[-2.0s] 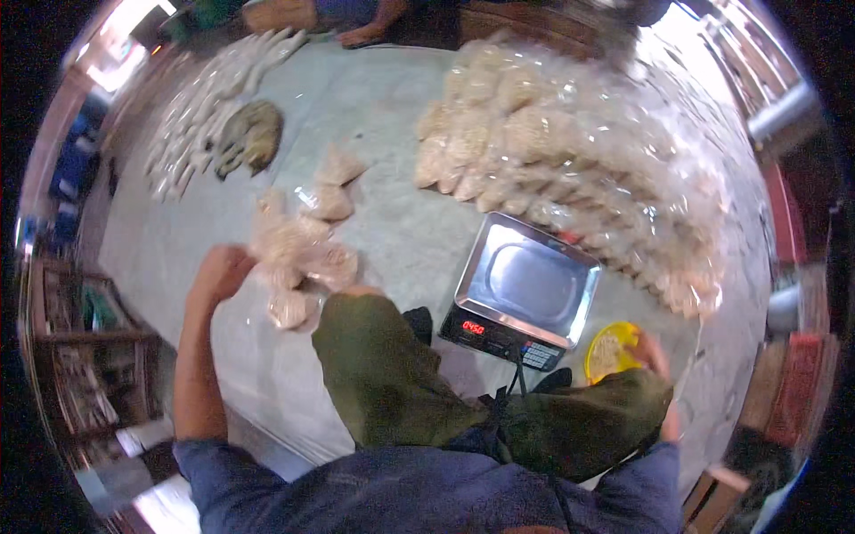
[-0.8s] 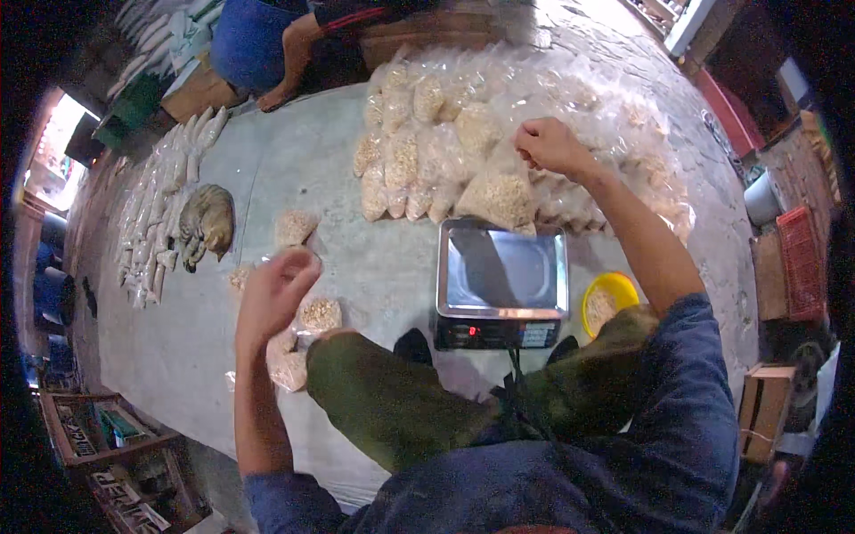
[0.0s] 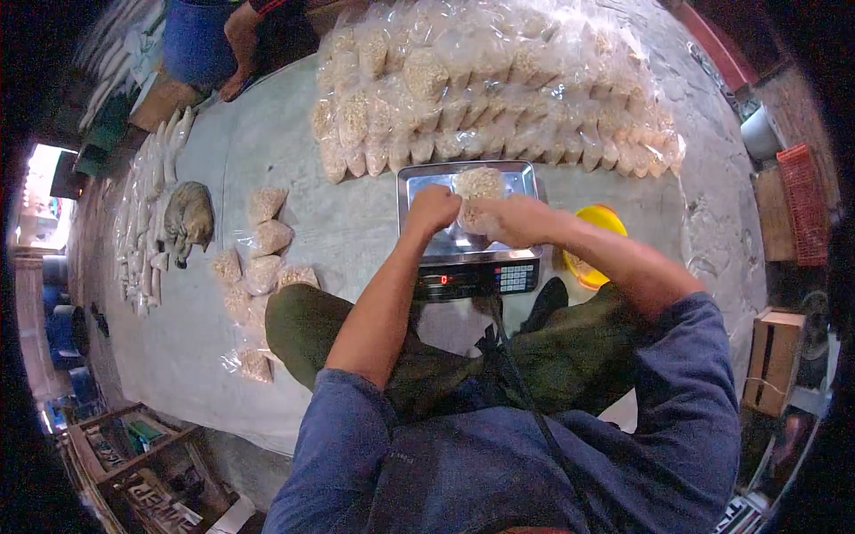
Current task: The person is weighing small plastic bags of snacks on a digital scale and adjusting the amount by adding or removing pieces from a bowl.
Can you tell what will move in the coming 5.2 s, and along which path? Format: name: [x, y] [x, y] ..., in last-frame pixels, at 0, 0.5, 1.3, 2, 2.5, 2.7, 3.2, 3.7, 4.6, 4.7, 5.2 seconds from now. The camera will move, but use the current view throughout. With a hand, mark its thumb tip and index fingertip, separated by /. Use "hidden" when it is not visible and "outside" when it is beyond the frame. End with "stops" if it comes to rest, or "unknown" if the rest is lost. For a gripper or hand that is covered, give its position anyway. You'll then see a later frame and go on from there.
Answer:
clear plastic bag of snacks: [478, 194] [474, 199] [478, 212] stops
handful of snack pieces: hidden hidden hidden hidden hidden hidden hidden [480, 195] [492, 173] stops
left hand: [455, 198]/[450, 204] [441, 188]/[435, 186] [504, 163]/[465, 157] [354, 175]/[329, 180] [357, 164]/[333, 165] [378, 190]/[354, 180] [372, 182]/[349, 172] [384, 183]/[361, 172] [388, 190]/[364, 177] stops
right hand: [495, 234]/[471, 205] [500, 225]/[506, 220] [509, 233]/[507, 225] [522, 187]/[525, 179] [486, 196]/[482, 192] [485, 217]/[485, 214] [482, 219]/[475, 214] [485, 204]/[472, 195] [488, 187]/[487, 180] stops

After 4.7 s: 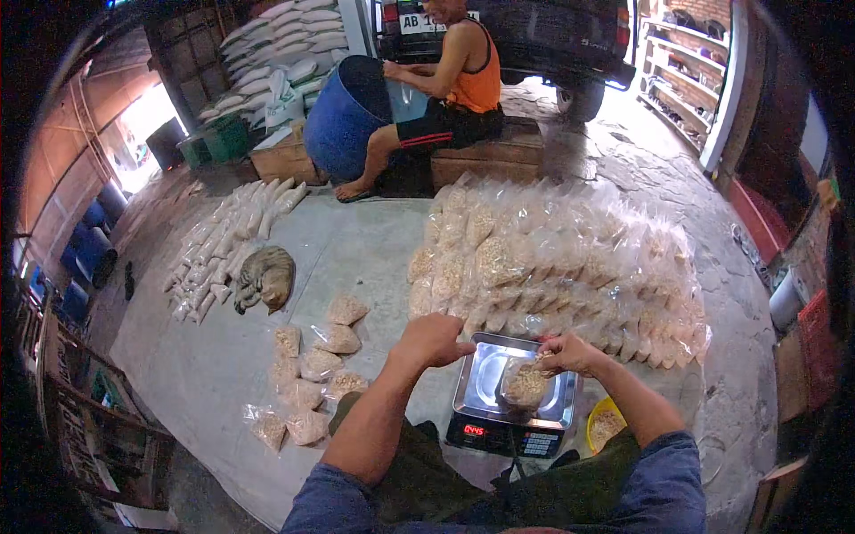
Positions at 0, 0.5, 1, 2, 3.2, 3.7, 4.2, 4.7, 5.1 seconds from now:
handful of snack pieces: [545, 354] [543, 356] [543, 352] [654, 371] hidden hidden hidden hidden hidden
left hand: [473, 347]/[455, 331] [471, 348]/[454, 330] [472, 346]/[454, 329] [461, 333]/[445, 322] [439, 345]/[420, 336] [453, 348]/[433, 334] [464, 353]/[447, 341] [466, 358]/[449, 340] [467, 361]/[449, 347]
right hand: [540, 364]/[540, 359] [538, 365]/[537, 359] [537, 361]/[537, 356] [654, 362]/[653, 356] [614, 439]/[617, 437] [632, 404]/[627, 405] [551, 357]/[549, 353] [536, 372]/[539, 369] [536, 376]/[538, 371]

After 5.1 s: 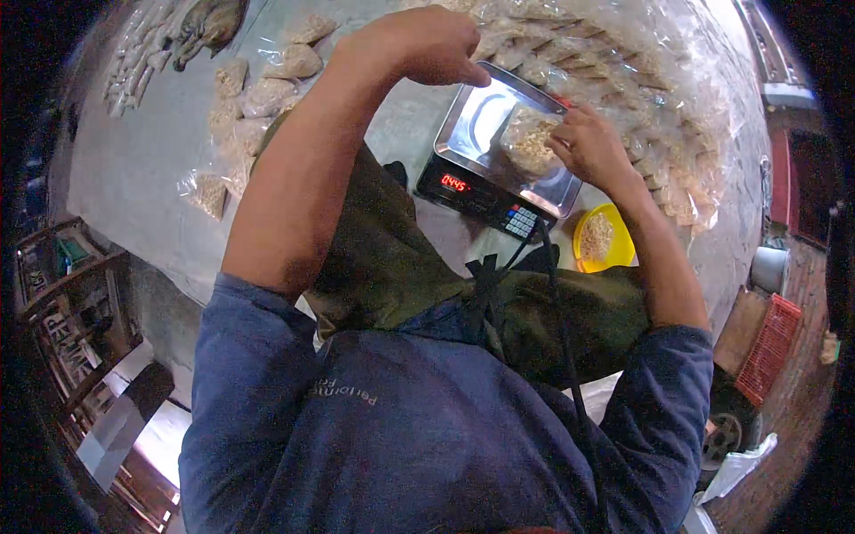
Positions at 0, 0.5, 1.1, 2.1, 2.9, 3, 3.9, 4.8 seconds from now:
clear plastic bag of snacks: [532, 142] [532, 142] [560, 147] [245, 28] [250, 51] stops
clear plastic bag of snacks: hidden hidden hidden hidden [510, 14] [513, 18] [539, 105] [523, 156]
left hand: [484, 81]/[454, 57] [498, 95]/[471, 69] [519, 167]/[525, 148] [218, 46]/[217, 47] outside outside [573, 79]/[561, 70] [516, 151]/[492, 127]
right hand: [558, 142]/[562, 137] [599, 132]/[601, 128] [609, 238]/[615, 227] [652, 235]/[654, 223] [636, 209]/[646, 192] [635, 206]/[646, 189] [580, 119]/[587, 72] [560, 172]/[558, 169]

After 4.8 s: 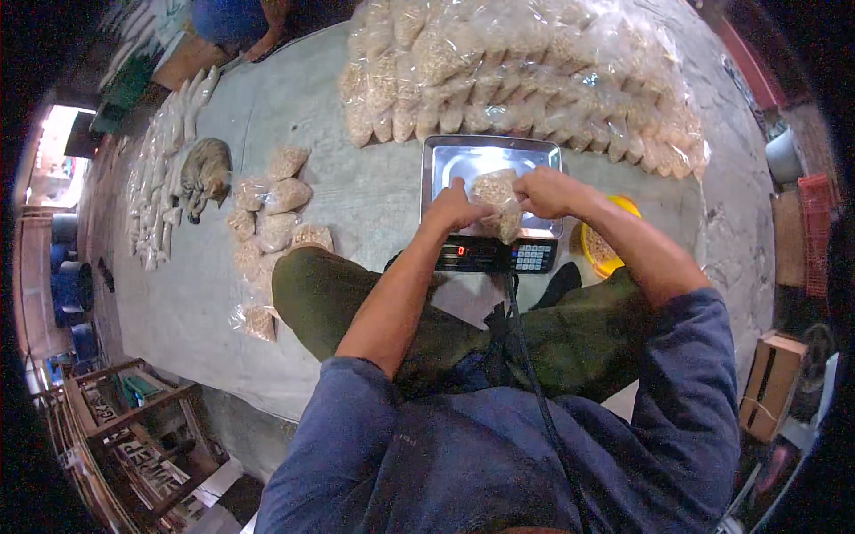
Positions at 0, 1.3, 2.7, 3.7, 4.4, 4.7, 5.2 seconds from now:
handful of snack pieces: hidden hidden hidden [513, 194] [533, 162] [601, 169] hidden
left hand: [488, 199]/[461, 187] [484, 160]/[471, 164] [423, 137]/[393, 124] [420, 141]/[396, 124] [424, 145]/[403, 127] [428, 145]/[409, 128] [424, 135]/[397, 128]
right hand: [530, 199]/[527, 197] [547, 196]/[543, 192] [539, 164]/[539, 160] [510, 200]/[503, 184] [527, 172]/[528, 168] [593, 163]/[594, 161] [618, 234]/[620, 224]

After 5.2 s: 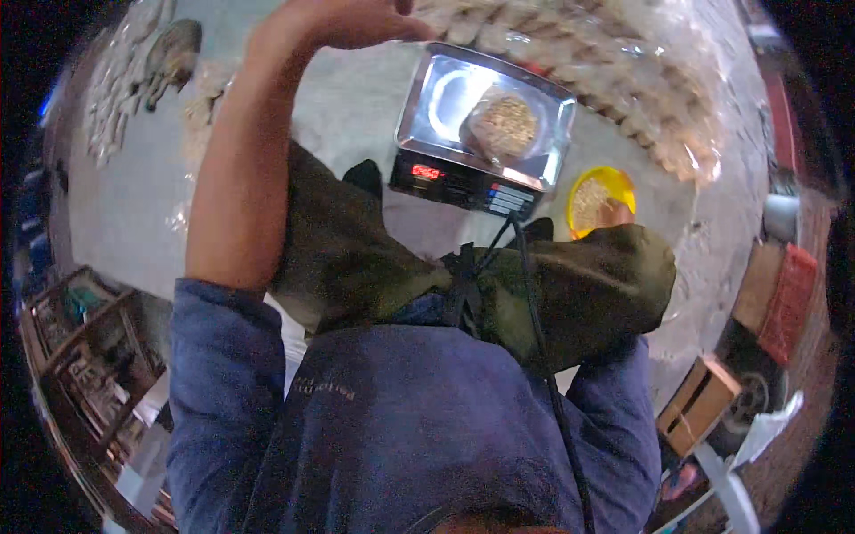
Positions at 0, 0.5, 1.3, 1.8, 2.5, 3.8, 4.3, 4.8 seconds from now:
left hand: [434, 32]/[398, 18] [421, 32]/[387, 20] [429, 50]/[400, 30] [428, 51]/[399, 30] [414, 47]/[379, 33] [481, 131]/[477, 116] [343, 47]/[329, 12] [298, 101]/[276, 96]
right hand: [601, 204]/[605, 196] [607, 209]/[609, 209] [490, 124]/[500, 117] [516, 124]/[511, 118] [624, 183]/[623, 178] [608, 228]/[611, 226] [600, 223]/[603, 221] [597, 206]/[597, 204]

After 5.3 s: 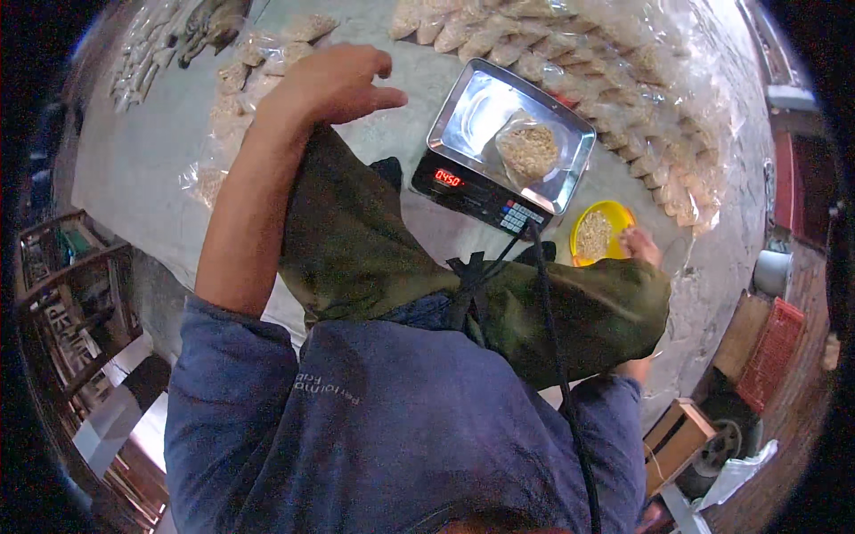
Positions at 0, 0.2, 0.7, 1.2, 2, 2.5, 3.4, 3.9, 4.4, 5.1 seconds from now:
clear plastic bag of snacks: [526, 150] [526, 150] [526, 154] [264, 81] [235, 80] stops
clear plastic bag of snacks: hidden hidden hidden hidden outside [544, 124] [530, 136] [537, 130] [538, 132] [535, 125]
left hand: [397, 92]/[376, 69] [457, 106]/[452, 63] [513, 132]/[515, 130] [239, 69]/[229, 71] [267, 56]/[259, 52] [567, 76]/[527, 93] [500, 106]/[490, 105] [497, 110]/[489, 103] [554, 88]/[529, 82] [523, 36]/[489, 21]
right hand: [630, 231]/[627, 227] [606, 247]/[613, 242] [618, 270]/[628, 262] [644, 179]/[650, 176] outside [567, 104]/[571, 107] [559, 146]/[562, 156] [572, 119]/[580, 120] [553, 140]/[550, 115] [615, 153]/[623, 150]

